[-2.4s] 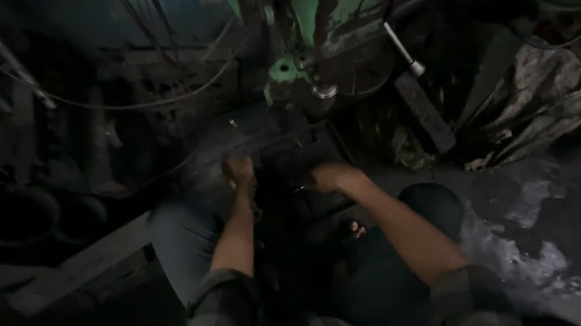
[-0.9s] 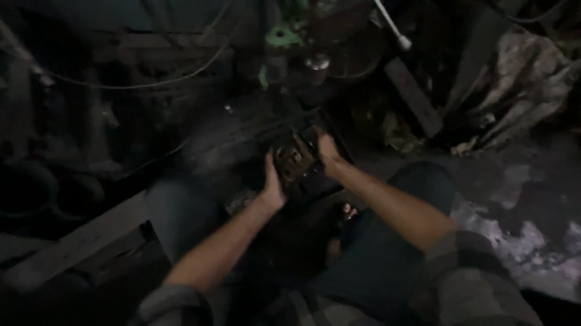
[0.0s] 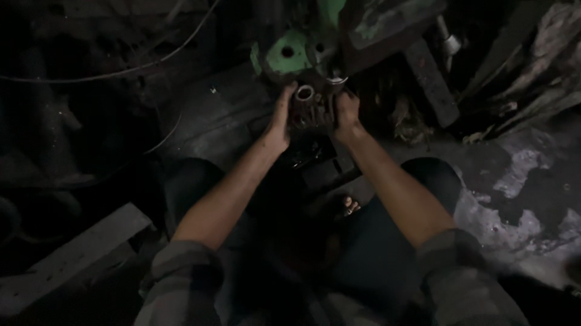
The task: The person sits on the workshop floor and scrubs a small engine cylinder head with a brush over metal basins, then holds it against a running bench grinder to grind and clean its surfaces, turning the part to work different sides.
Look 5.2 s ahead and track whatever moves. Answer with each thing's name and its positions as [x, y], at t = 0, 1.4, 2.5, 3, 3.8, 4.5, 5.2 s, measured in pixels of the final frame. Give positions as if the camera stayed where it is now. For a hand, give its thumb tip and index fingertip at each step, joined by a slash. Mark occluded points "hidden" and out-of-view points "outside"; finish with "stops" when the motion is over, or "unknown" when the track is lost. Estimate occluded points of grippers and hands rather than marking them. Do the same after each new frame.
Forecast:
dark grimy cylinder head: [312, 106] [316, 95] [317, 93] [317, 94] [316, 99] [314, 106] [313, 106]
left hand: [292, 84]/[310, 91] [296, 73]/[313, 76] [294, 70]/[304, 63] [298, 71]/[312, 73] [296, 77]/[307, 76] [295, 84]/[309, 85] [297, 83]/[310, 86]
right hand: [333, 83]/[324, 80] [343, 69]/[342, 63] [343, 64]/[345, 52] [342, 62]/[341, 55] [339, 73]/[339, 65] [336, 79]/[337, 79] [337, 78]/[336, 78]

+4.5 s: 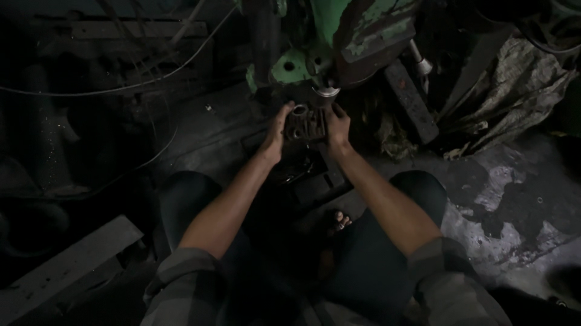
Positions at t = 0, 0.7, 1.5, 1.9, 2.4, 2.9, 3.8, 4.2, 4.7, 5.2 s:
dark grimy cylinder head: [306, 123] [304, 123] [303, 119] [302, 122] [304, 122] [305, 118] [308, 111] [308, 112] [307, 113] [301, 156]
left hand: [288, 102]/[301, 104] [289, 101]/[302, 105] [286, 97]/[302, 100] [284, 101]/[300, 104] [288, 101]/[301, 105] [287, 101]/[297, 100] [290, 91]/[305, 95] [291, 91]/[304, 98] [289, 92]/[302, 95] [282, 127]/[296, 141]
right hand: [325, 98]/[326, 98] [326, 98]/[326, 98] [321, 91]/[322, 90] [322, 96]/[321, 97] [325, 95]/[325, 95] [324, 90]/[322, 89] [331, 82]/[331, 77] [333, 84]/[336, 81] [328, 88]/[328, 82] [327, 127]/[319, 126]

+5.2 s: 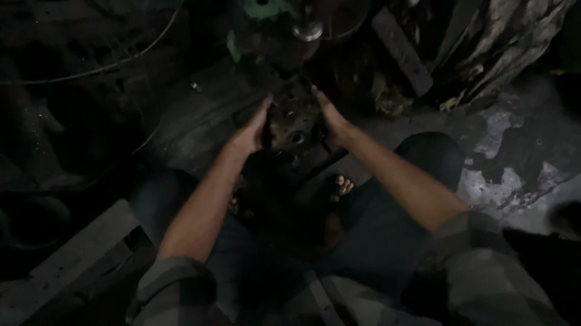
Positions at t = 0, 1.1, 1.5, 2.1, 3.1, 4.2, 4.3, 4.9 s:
beige cylinder head with flanged intake pipe: hidden [309, 132] [284, 106] [292, 84] [290, 81] [292, 77] [292, 77] [289, 85]
left hand: [271, 93]/[288, 108] [285, 145]/[285, 127] [261, 107]/[273, 107] [269, 89]/[277, 85] [265, 80]/[271, 80] [267, 67]/[275, 65] [268, 65]/[275, 65] [266, 73]/[280, 72]
right hand: [316, 85]/[309, 89] [337, 119]/[309, 127] [331, 89]/[329, 90] [318, 56]/[296, 64] [324, 50]/[306, 53] [331, 45]/[311, 43] [330, 42]/[310, 41] [319, 56]/[297, 60]

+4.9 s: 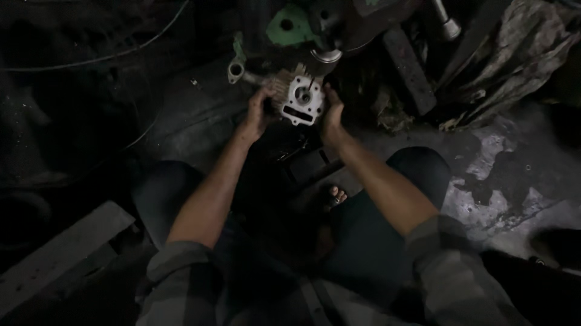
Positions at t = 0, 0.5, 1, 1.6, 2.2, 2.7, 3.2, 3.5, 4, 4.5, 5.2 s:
beige cylinder head with flanged intake pipe: [295, 96] [269, 144] [258, 262] [202, 142] [40, 213] hidden hidden hidden hidden hidden hidden
left hand: [273, 81]/[286, 81] [214, 140]/[245, 117] outside [197, 137]/[196, 117] [32, 188]/outside outside outside unknown
right hand: [330, 70]/[306, 71] [307, 113]/[295, 117] [320, 163]/[325, 142] [330, 203]/[333, 198] [236, 198]/[236, 176] outside unknown

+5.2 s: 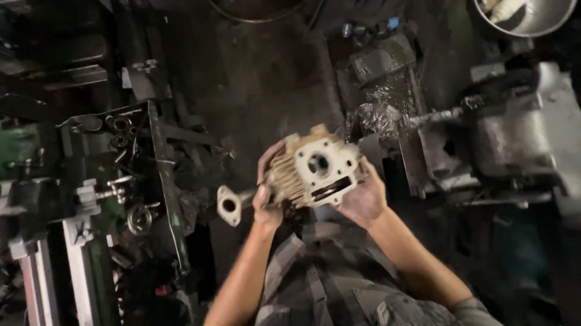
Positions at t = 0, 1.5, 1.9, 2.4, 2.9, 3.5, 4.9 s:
beige cylinder head with flanged intake pipe: [310, 170] outside outside outside outside outside outside
left hand: [265, 187]/[280, 146] outside outside outside outside outside outside
right hand: [363, 158]/[326, 157] outside outside outside outside outside outside

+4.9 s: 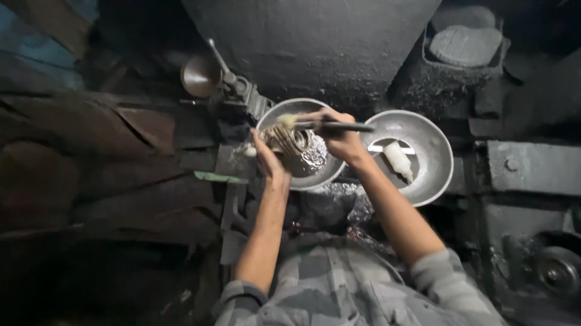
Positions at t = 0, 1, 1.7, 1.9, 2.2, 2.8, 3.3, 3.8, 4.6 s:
beige cylinder head with flanged intake pipe: [289, 141] [286, 135] [290, 154] [285, 158] [285, 160] [282, 158] [283, 159] [283, 167] [275, 158]
long black-handled brush: [327, 125] [335, 127] [311, 118] [343, 101] [341, 99] [339, 122] [360, 110] [326, 92] [340, 133]
left hand: [250, 131]/[268, 124] [234, 144]/[255, 124] [257, 167]/[252, 134] [248, 174]/[263, 159] [252, 176]/[253, 140] [246, 179]/[238, 139] [232, 181]/[236, 138] [280, 201]/[231, 130] [281, 192]/[235, 128]
right hand: [318, 127]/[316, 126] [317, 141]/[319, 135] [309, 124]/[310, 118] [323, 119]/[322, 114] [321, 115]/[324, 113] [322, 131]/[327, 126] [340, 124]/[344, 117] [323, 111]/[315, 104] [326, 145]/[328, 138]

